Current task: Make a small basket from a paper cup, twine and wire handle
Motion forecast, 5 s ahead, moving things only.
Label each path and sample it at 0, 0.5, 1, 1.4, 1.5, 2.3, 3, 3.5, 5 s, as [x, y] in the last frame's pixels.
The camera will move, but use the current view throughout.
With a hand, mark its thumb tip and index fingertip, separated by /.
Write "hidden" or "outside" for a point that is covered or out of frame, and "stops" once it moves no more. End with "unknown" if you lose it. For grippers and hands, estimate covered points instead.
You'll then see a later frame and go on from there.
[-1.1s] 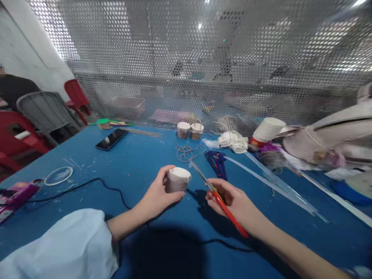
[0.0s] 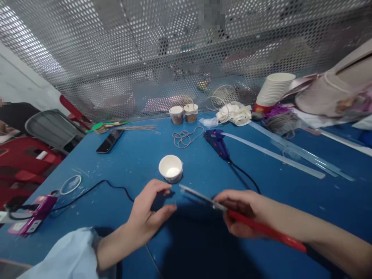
twine-wrapped paper cup: [171, 169] [171, 169] [171, 169] [171, 166] [168, 165] [166, 175] [169, 176] [169, 172] [168, 172]
red and yellow scissors: [230, 212] [235, 218] [233, 189] [227, 187] [224, 186] [206, 192] stops
left hand: [174, 202]/[172, 189] [168, 200]/[159, 219] [197, 210]/[199, 209] [160, 173]/[165, 173] [161, 173]/[163, 176] [155, 176]/[157, 173] [157, 177]/[161, 177] stops
right hand: [225, 232]/[215, 214] [233, 237]/[219, 218] [226, 200]/[217, 191] [219, 198]/[213, 187] [216, 197]/[211, 187] [200, 203]/[201, 197] [200, 207]/[199, 197] [198, 210]/[199, 199] [196, 207]/[195, 195]

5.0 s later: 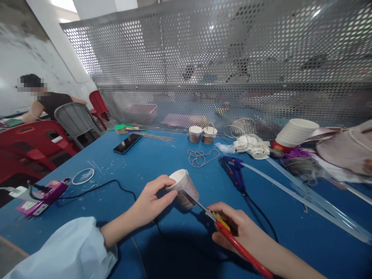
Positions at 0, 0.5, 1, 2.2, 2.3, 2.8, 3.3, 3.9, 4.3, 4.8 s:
twine-wrapped paper cup: [184, 189] [184, 188] [185, 191] [183, 207] [181, 208] [174, 212] [172, 211] [169, 211] [168, 209] [170, 206]
red and yellow scissors: [218, 223] [217, 217] [218, 223] [226, 221] [226, 222] [224, 224] [219, 225] [212, 224] [210, 224] [219, 226]
left hand: [175, 191]/[176, 191] [175, 190]/[177, 191] [177, 193]/[180, 193] [175, 202]/[186, 204] [175, 204]/[186, 207] [168, 209]/[182, 216] [165, 212]/[177, 224] [163, 211]/[172, 226] [162, 210]/[173, 224] [163, 209]/[177, 219]
right hand: [208, 236]/[206, 222] [208, 225]/[207, 204] [208, 233]/[207, 220] [222, 239]/[222, 228] [223, 241]/[225, 230] [223, 243]/[225, 232] [216, 246]/[222, 233] [207, 243]/[218, 234] [203, 246]/[216, 233] [214, 247]/[215, 229]

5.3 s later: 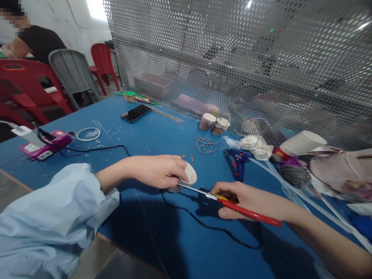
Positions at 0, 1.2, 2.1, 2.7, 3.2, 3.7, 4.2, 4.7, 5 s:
twine-wrapped paper cup: [183, 177] [184, 166] [187, 159] [189, 161] [191, 152] [192, 155] stops
red and yellow scissors: [221, 201] [223, 207] [210, 167] [207, 171] [211, 191] [210, 188] [210, 188] [207, 189] [207, 191]
left hand: [177, 180]/[187, 191] [178, 167]/[187, 173] [182, 167]/[180, 163] [183, 159]/[182, 165] [182, 156]/[181, 156] [188, 164]/[184, 167] stops
right hand: [215, 216]/[216, 206] [220, 220]/[213, 202] [198, 166]/[204, 156] [201, 177]/[202, 161] [205, 198]/[204, 180] [208, 190]/[208, 176] [210, 189]/[209, 176] [205, 189]/[207, 178] [202, 194]/[204, 180]

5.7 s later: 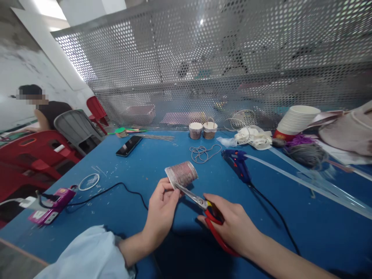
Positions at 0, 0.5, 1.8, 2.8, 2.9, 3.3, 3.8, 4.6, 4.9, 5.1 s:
twine-wrapped paper cup: [181, 174] [178, 173] [178, 173] [177, 196] [177, 196] [176, 201] [176, 205] [175, 210] stops
red and yellow scissors: [209, 208] [204, 208] [212, 209] [219, 214] [219, 214] [220, 219] [218, 221] stops
left hand: [182, 187]/[179, 191] [179, 184]/[177, 186] [172, 179]/[174, 178] [172, 186]/[173, 191] [172, 186]/[173, 192] [173, 186]/[174, 195] [173, 188]/[173, 195] [173, 191]/[172, 198] stops
right hand: [202, 216]/[203, 197] [195, 212]/[199, 200] [203, 214]/[204, 201] [218, 208]/[209, 221] [219, 210]/[210, 221] [221, 215]/[212, 227] [222, 220]/[211, 230] stops

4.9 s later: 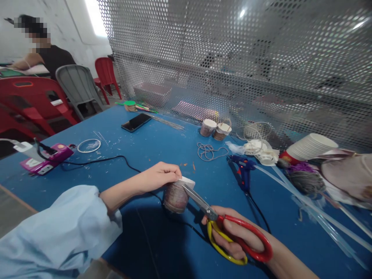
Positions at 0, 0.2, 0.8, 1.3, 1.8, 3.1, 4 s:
twine-wrapped paper cup: [177, 195] [177, 196] [176, 196] [176, 197] [175, 201] [170, 208] [171, 210]
red and yellow scissors: [216, 219] [216, 219] [216, 220] [217, 220] [221, 219] [222, 224] [226, 224]
left hand: [180, 178]/[177, 184] [180, 179]/[177, 185] [180, 179]/[177, 186] [181, 181]/[178, 189] [180, 186]/[176, 195] [176, 198]/[173, 209] [177, 201]/[174, 212]
right hand: [222, 218]/[206, 224] [222, 218]/[205, 225] [222, 219]/[206, 226] [222, 219]/[206, 226] [225, 225]/[211, 225] [224, 236]/[217, 234] [225, 250]/[226, 237]

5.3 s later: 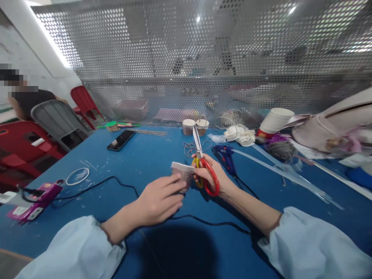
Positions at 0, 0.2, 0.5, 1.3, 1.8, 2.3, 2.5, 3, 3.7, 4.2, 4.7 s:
twine-wrapped paper cup: [182, 175] [182, 174] [179, 188] [172, 175] [164, 165] [159, 166] [162, 167] [166, 171] [168, 176] [167, 179] [168, 181]
red and yellow scissors: [201, 161] [203, 160] [197, 168] [201, 165] [197, 170] [203, 187] [199, 192] [197, 195] [196, 196] stops
left hand: [178, 202]/[186, 199] [173, 198]/[180, 198] [163, 168]/[169, 165] [164, 173]/[161, 176] [154, 166]/[153, 169] [149, 162]/[146, 167] [152, 165]/[149, 169] [156, 170]/[155, 174] [158, 172]/[162, 175] [160, 174]/[163, 178] [161, 176]/[163, 179]
right hand: [191, 170]/[193, 158] [194, 170]/[194, 157] [191, 180]/[188, 165] [189, 172]/[193, 161] [187, 179]/[189, 166] [195, 198]/[192, 187] [191, 199]/[189, 196] [192, 199]/[189, 200] [192, 201]/[189, 201] [193, 202]/[189, 203] [195, 200]/[187, 205]

